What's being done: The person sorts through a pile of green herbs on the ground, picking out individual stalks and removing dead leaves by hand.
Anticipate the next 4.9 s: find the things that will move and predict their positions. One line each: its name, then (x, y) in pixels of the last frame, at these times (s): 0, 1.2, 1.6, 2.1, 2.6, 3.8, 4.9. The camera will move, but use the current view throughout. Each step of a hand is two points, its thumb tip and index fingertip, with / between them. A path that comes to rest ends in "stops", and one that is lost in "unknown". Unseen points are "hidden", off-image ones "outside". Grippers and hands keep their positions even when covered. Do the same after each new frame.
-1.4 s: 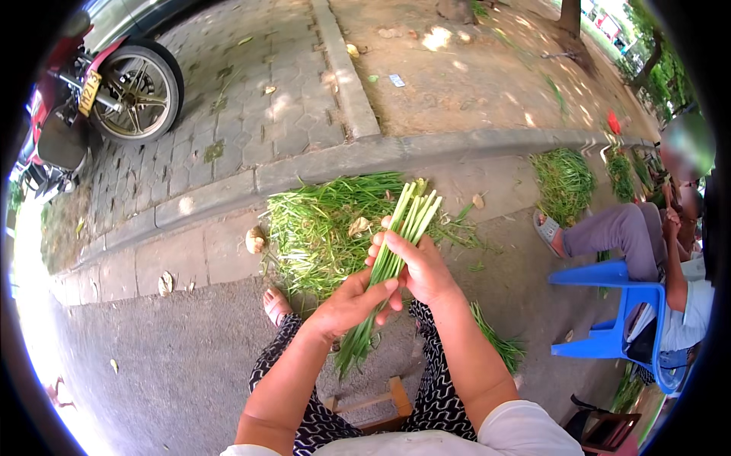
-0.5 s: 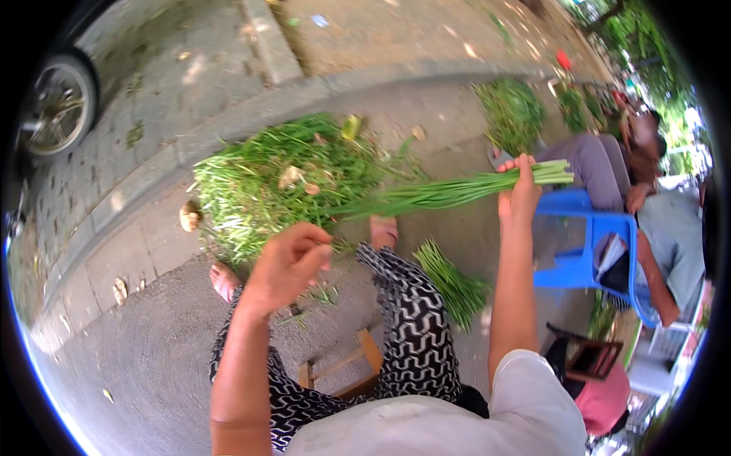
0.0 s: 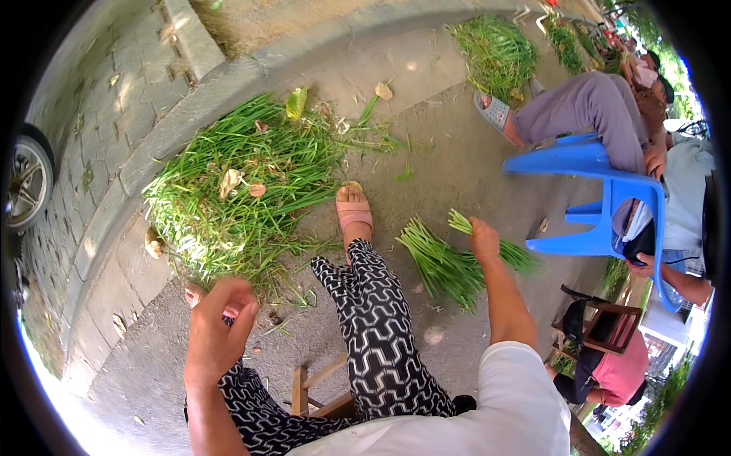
bunch of trimmed green stalks: (493, 243) (456, 251) hidden hidden hidden hidden hidden
left hand: (253, 308)/(246, 287) (262, 300)/(252, 280) (269, 300)/(258, 276) (260, 325)/(253, 310) (202, 336)/(182, 312) (225, 354)/(201, 325) (238, 356)/(219, 329)
right hand: (474, 230)/(471, 218) (411, 230)/(417, 222) (330, 217)/(328, 208) (267, 228)/(267, 219) (208, 243)/(203, 235) (247, 258)/(240, 247) (240, 255)/(231, 253)

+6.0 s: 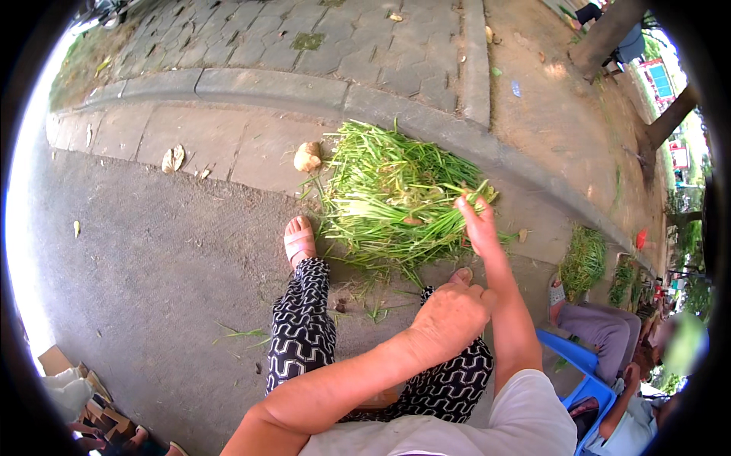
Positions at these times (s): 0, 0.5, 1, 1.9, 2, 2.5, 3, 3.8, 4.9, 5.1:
bunch of green stalks with pale ends: (423, 214) (553, 219) (493, 271) (462, 234) (453, 229) (419, 211) (447, 225) (446, 229) (446, 230) (433, 222)
dry yellow leaf: hidden hidden hidden (499, 227) (490, 220) (462, 193) (484, 226) (475, 216) (483, 221) (475, 211)
thin wilted herb strand: hidden hidden hidden (516, 248) (513, 243) (523, 261) hidden hidden hidden hidden
left hand: (478, 314)/(480, 304) (459, 269)/(460, 242) (487, 302)/(478, 260) (481, 246)/(476, 260) (474, 239)/(471, 250) (444, 216)/(444, 221) (463, 244)/(454, 266) (463, 238)/(461, 244) (468, 244)/(467, 254) (460, 235)/(458, 244)
right hand: (460, 200)/(457, 194) (613, 201)/(607, 193) (540, 240)/(534, 226) (562, 241)/(562, 233) (566, 241)/(563, 234) (543, 253)/(536, 250) (494, 247)/(473, 247) (485, 248)/(475, 251) (508, 237)/(501, 245) (520, 243)/(510, 247)

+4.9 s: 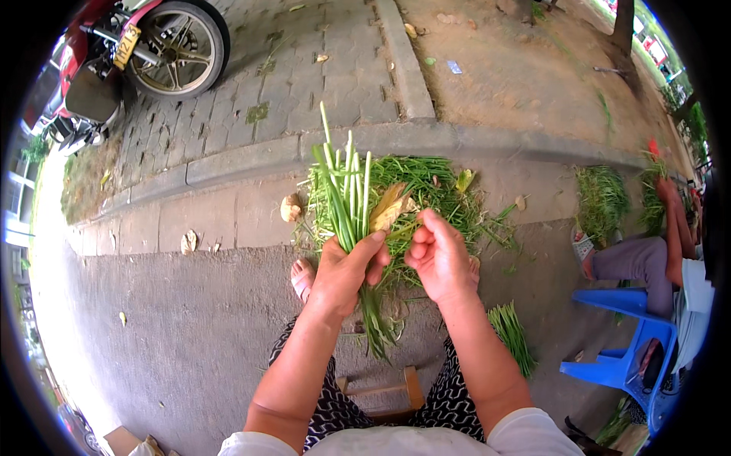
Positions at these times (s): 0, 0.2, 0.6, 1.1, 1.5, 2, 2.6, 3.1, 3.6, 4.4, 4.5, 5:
bunch of green stalks with pale ends: (352, 228) (341, 226) (299, 214) (285, 211) (341, 223) (333, 222) (324, 222) (370, 237) (320, 219) (383, 242) (389, 245) (361, 231)
dry yellow leaf: (387, 207) (378, 203) (327, 184) (306, 177) (380, 200) (370, 200) (360, 199) (409, 235) (436, 230) hidden hidden hidden
thin yellow-green stalk: hidden (404, 225) (435, 231) hidden hidden hidden hidden hidden hidden hidden hidden hidden
left hand: (378, 233)/(385, 242) (370, 228)/(376, 236) (327, 208)/(334, 212) (307, 200)/(313, 199) (369, 225)/(377, 230) (361, 224)/(367, 225) (351, 224)/(357, 225) (397, 250)/(402, 254) (348, 213)/(353, 216) (409, 260)/(413, 264) (415, 265)/(418, 270) (383, 229)/(392, 239)
right hand: (432, 212)/(426, 222) (436, 213)/(427, 220) (489, 211)/(477, 209) (382, 345)/(397, 335) (391, 257)/(384, 251) (439, 227)/(417, 237) (382, 283)/(386, 274) (424, 223)/(422, 249) (457, 218)/(450, 227) (417, 229)/(411, 206) (419, 225)/(410, 202) (480, 196)/(479, 177)

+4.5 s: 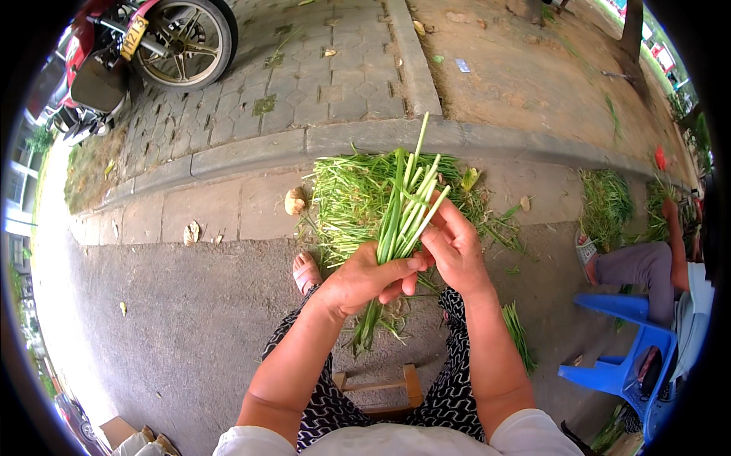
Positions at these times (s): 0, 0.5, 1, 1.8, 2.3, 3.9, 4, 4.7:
bunch of green stalks with pale ends: (394, 239) (366, 225) (340, 214) (389, 224) (353, 217) (319, 206) (321, 206) (400, 218)
left hand: (420, 261)/(422, 266) (388, 223)/(397, 234) (363, 210)/(375, 218) (407, 242)/(410, 245) (375, 219)/(386, 226) (345, 201)/(351, 207) (347, 202)/(353, 208) (409, 240)/(406, 250)
right hand: (425, 221)/(417, 197) (487, 194)/(487, 175) (406, 277)/(412, 264) (421, 225)/(422, 228) (422, 255)/(420, 232) (472, 213)/(469, 197) (451, 228)/(445, 213) (415, 224)/(410, 221)

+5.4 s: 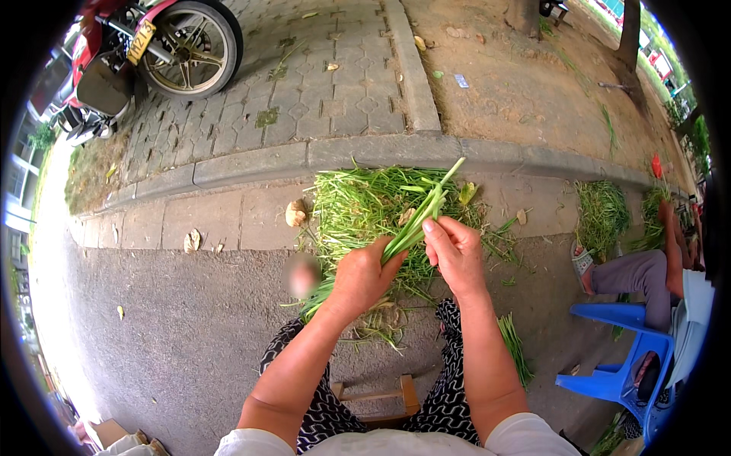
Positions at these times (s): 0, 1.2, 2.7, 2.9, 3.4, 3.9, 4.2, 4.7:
bunch of green stalks with pale ends: (402, 237) (342, 228) (389, 239) (396, 244) (387, 241) (338, 222) (340, 216) (380, 239)
long flat green blade: (434, 210) (453, 221) hidden hidden hidden hidden hidden hidden
thin green herb strand: hidden hidden hidden hidden (442, 227) (486, 211) hidden hidden
left hand: (401, 255)/(392, 249) (361, 218)/(368, 221) (395, 254)/(385, 251) (398, 259)/(388, 255) (405, 254)/(402, 255) (354, 223)/(358, 226) (352, 215)/(360, 219) (395, 243)/(404, 252)
right hand: (429, 222)/(424, 236) (501, 200)/(488, 216) (446, 217)/(458, 192) (445, 217)/(448, 201) (482, 206)/(471, 200) (514, 205)/(510, 204) (420, 251)/(419, 257) (432, 230)/(425, 217)

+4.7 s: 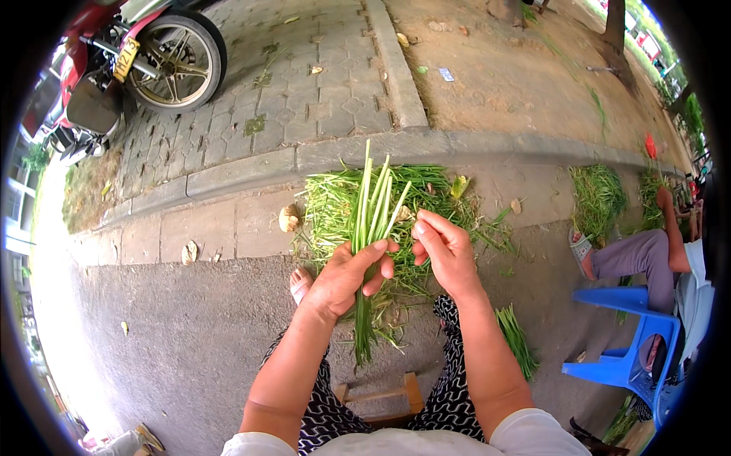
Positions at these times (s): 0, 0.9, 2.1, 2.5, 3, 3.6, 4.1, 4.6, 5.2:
bunch of green stalks with pale ends: (368, 239) (380, 244) (336, 223) (386, 249) (370, 243) (353, 236) (366, 247) (369, 246) (271, 224)
small bunch of green stalks: hidden hidden (487, 258) (431, 268) (426, 267) (429, 255) (427, 280) (427, 270) (484, 243)
left hand: (383, 242)/(393, 251) (397, 258)/(402, 266) (359, 226)/(368, 234) (402, 255)/(414, 272) (391, 245)/(403, 253) (364, 228)/(376, 231) (387, 246)/(396, 251) (396, 248)/(401, 251) (293, 213)/(300, 211)
right hand: (420, 226)/(413, 214) (470, 198)/(464, 190) (527, 189)/(520, 196) (431, 197)/(407, 198) (429, 196)/(413, 197) (461, 190)/(440, 198) (429, 213)/(429, 231) (429, 213)/(417, 229) (543, 197)/(534, 199)

